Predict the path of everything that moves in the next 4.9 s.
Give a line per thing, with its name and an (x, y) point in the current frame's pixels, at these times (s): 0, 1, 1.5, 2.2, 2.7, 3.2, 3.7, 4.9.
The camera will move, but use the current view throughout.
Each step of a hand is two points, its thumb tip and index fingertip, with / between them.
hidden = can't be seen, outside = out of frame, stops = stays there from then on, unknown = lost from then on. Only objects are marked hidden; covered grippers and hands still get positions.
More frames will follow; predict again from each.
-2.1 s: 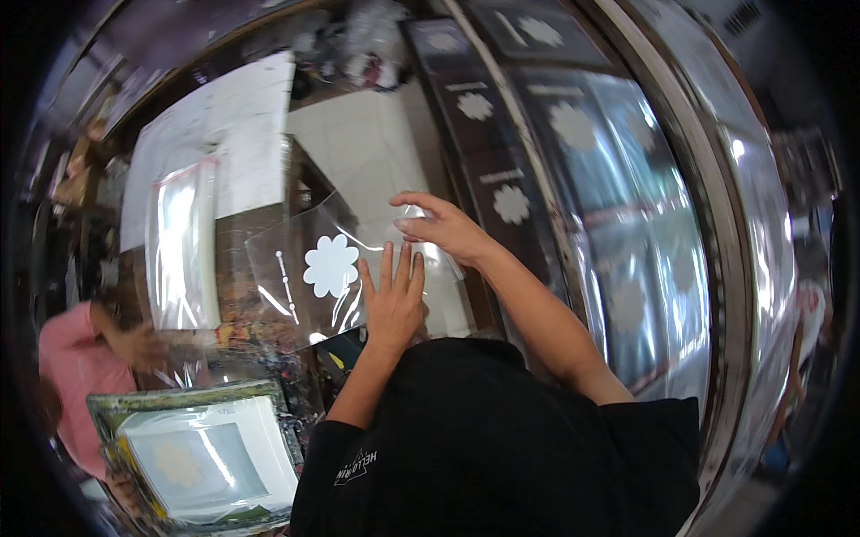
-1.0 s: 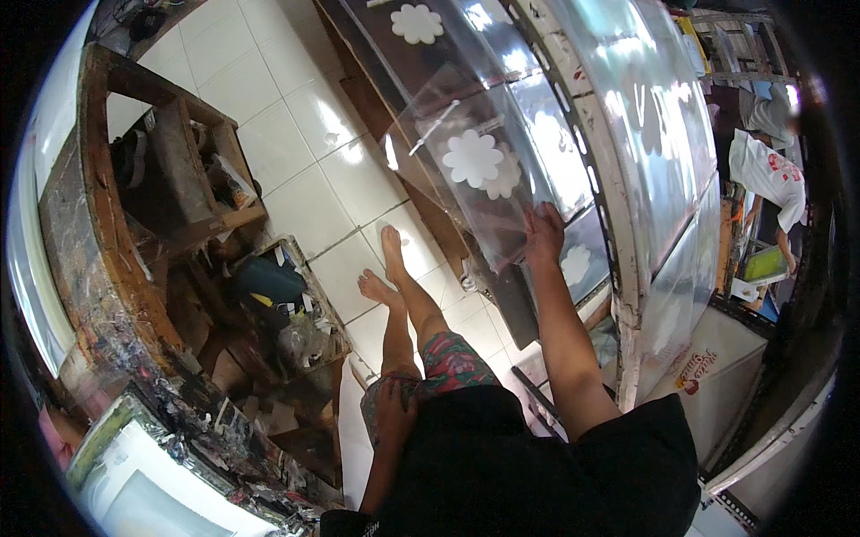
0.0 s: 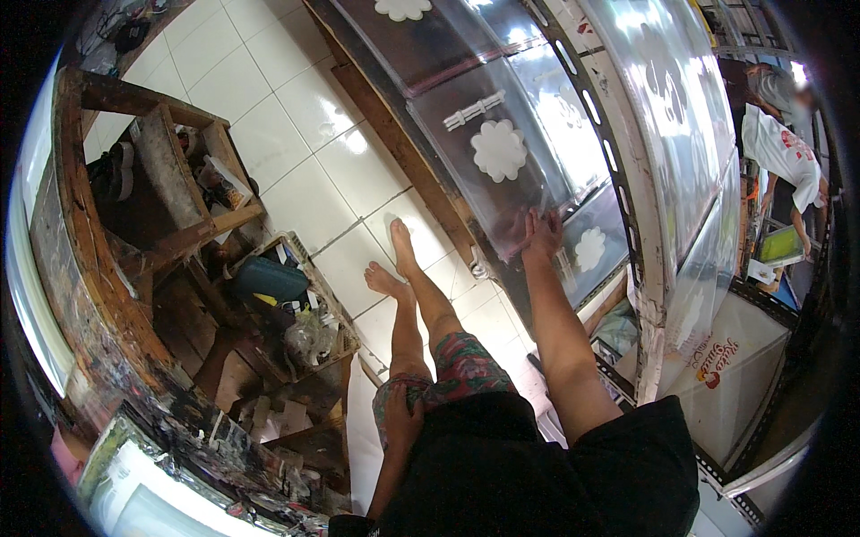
clear plastic bag with white flower print: (505, 162) (410, 12) stops
left hand: (419, 400)/(403, 382) (417, 392)/(404, 377) (363, 333)/(341, 309) (131, 238)/(98, 247) (132, 251)/(88, 261) (131, 253)/(85, 263) (139, 248)/(87, 262) (132, 243)/(92, 255)
right hand: (541, 215)/(552, 211) (529, 223)/(530, 208) (434, 212)/(429, 205) (364, 65)/(362, 63) (396, 134)/(396, 133) (379, 118)/(378, 115) (308, 139)/(328, 148) (329, 91)/(333, 92)

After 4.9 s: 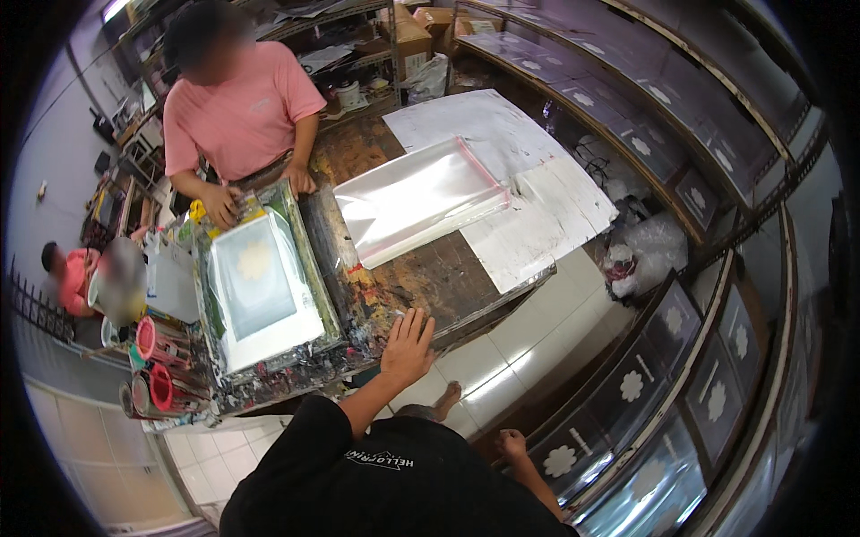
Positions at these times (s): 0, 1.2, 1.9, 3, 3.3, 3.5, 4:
clear plastic bag with white flower print: hidden (331, 223) (479, 307) (388, 493) (373, 527) outside outside
left hand: (431, 352)/(431, 319) (447, 300)/(438, 261) (510, 348)/(525, 326) (306, 480)/(324, 472) (282, 479)/(294, 471) (269, 479)/(281, 470) (265, 485)/(274, 474)
right hand: (501, 430)/(500, 431) (525, 397)/(528, 396) (557, 392)/(555, 374) (393, 517)/(396, 511) outside outside outside

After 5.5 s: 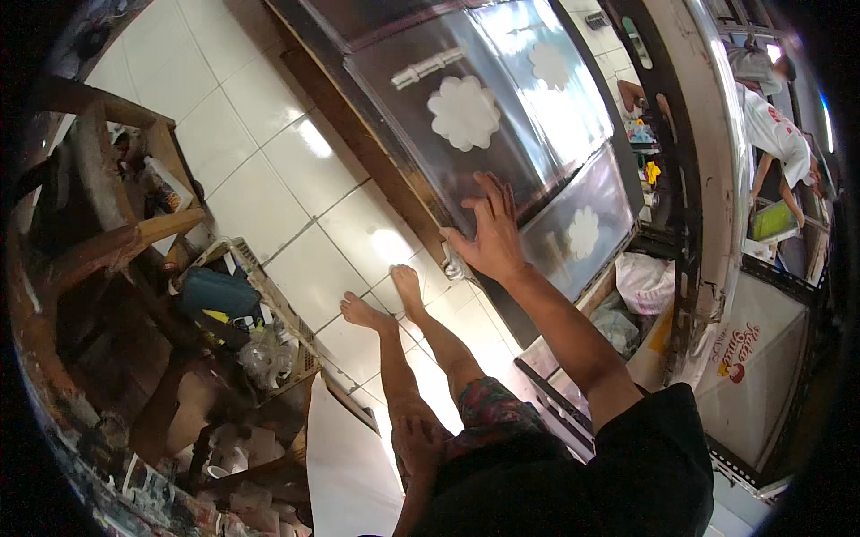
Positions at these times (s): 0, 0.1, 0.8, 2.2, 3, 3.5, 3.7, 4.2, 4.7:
left hand: (434, 429)/(415, 417) (434, 429)/(415, 417) (415, 409)/(402, 399) unknown

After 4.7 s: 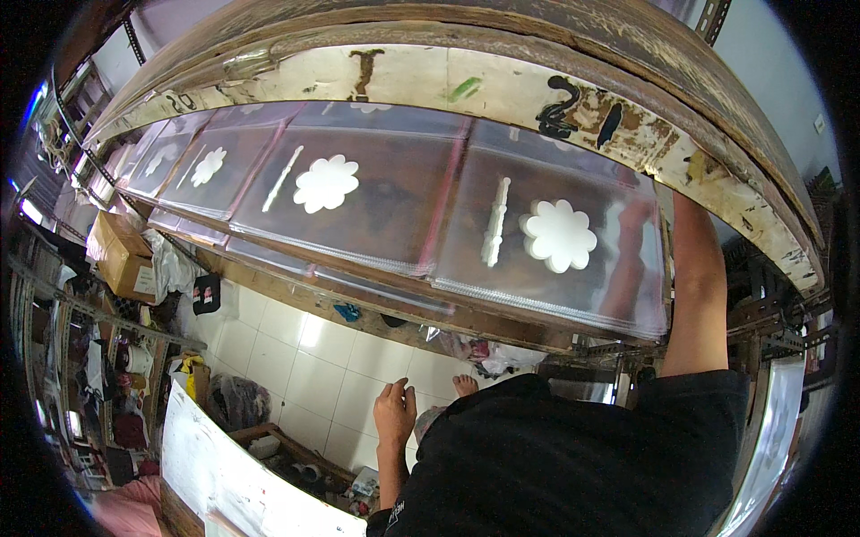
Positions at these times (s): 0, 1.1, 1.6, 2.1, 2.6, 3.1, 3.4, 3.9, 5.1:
left hand: (410, 389)/(406, 381) (413, 398)/(409, 391) (411, 412)/(406, 407) (391, 441)/(384, 440) (339, 469)/(333, 467) outside/(297, 536) outside outside outside
right hand: (653, 149)/(647, 139) (645, 146)/(646, 142) (596, 110)/(599, 104) (544, 76)/(551, 72) (529, 61)/(536, 58) (279, 257)/(269, 244) (283, 428)/(276, 420) (327, 437)/(323, 430) (372, 444)/(368, 435)

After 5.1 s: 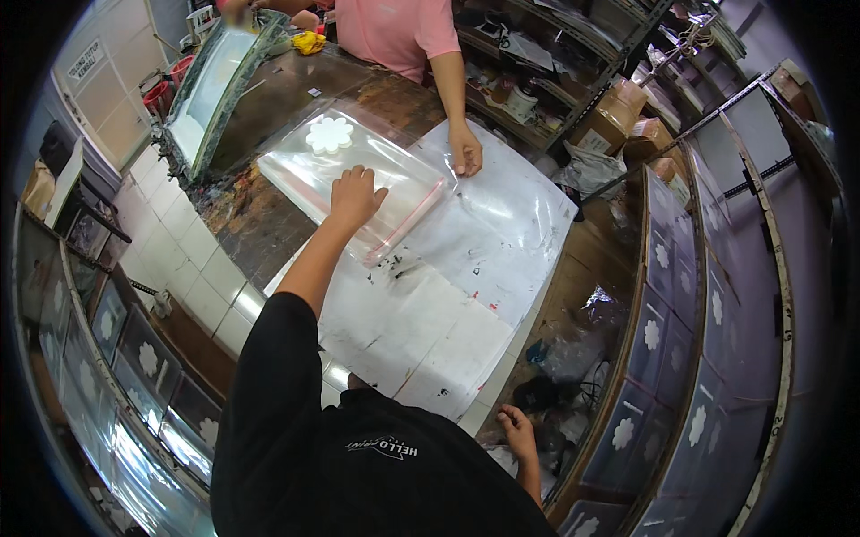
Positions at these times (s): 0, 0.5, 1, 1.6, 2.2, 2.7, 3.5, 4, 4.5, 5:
clear plastic bag with white flower print: (340, 145) (335, 143) (404, 271) (447, 362) (582, 435) (659, 519) outside outside stops
left hand: (377, 188)/(371, 179) (353, 157)/(351, 158) (450, 354)/(461, 345) (479, 439)/(489, 436) (507, 408)/(519, 404) (530, 420)/(538, 417) (546, 433)/(552, 431) (541, 429)/(545, 427) (537, 425)/(540, 422) (537, 425)/(539, 423)
right hand: (501, 415)/(502, 407) (493, 418)/(494, 410) (514, 386)/(511, 356) (506, 407)/(509, 392) (621, 464)/(630, 444) outside outside outside outside outside

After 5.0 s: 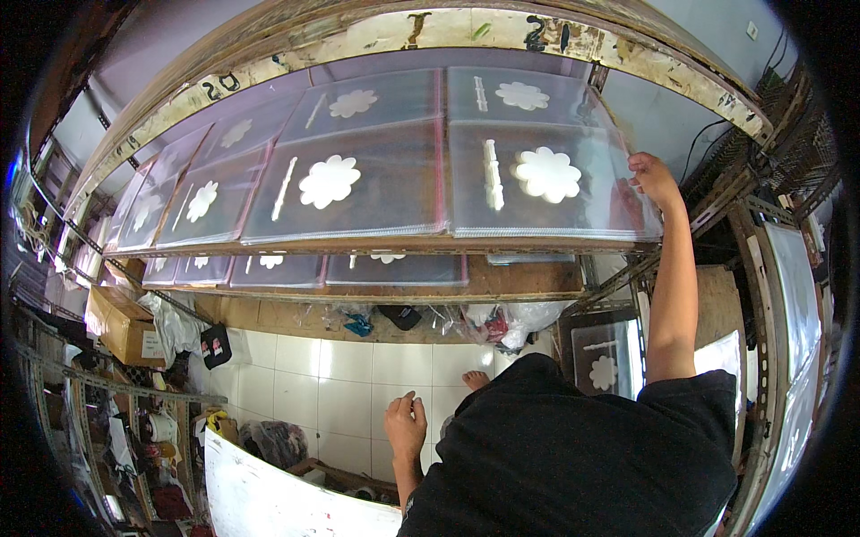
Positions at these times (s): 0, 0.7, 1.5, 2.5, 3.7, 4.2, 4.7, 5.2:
clear plastic bag with white flower print: (554, 176) (555, 178) hidden hidden (536, 179) (536, 179) (536, 179) hidden
clear plastic bag with white flower print: hidden hidden outside outside (279, 509) (270, 450) (227, 376) (179, 158)
left hand: (416, 400)/(414, 395) (422, 398)/(419, 392) (384, 441)/(373, 441) outside (315, 484)/(299, 477) (317, 437)/(293, 422) (314, 399)/(282, 380) (353, 399)/(346, 398)
right hand: (639, 174)/(629, 161) (640, 178)/(633, 172) (389, 358)/(380, 361) (337, 448)/(331, 448) (301, 482)/(281, 480) (285, 442)/(279, 433) (235, 334)/(224, 344) (337, 77)/(328, 73)

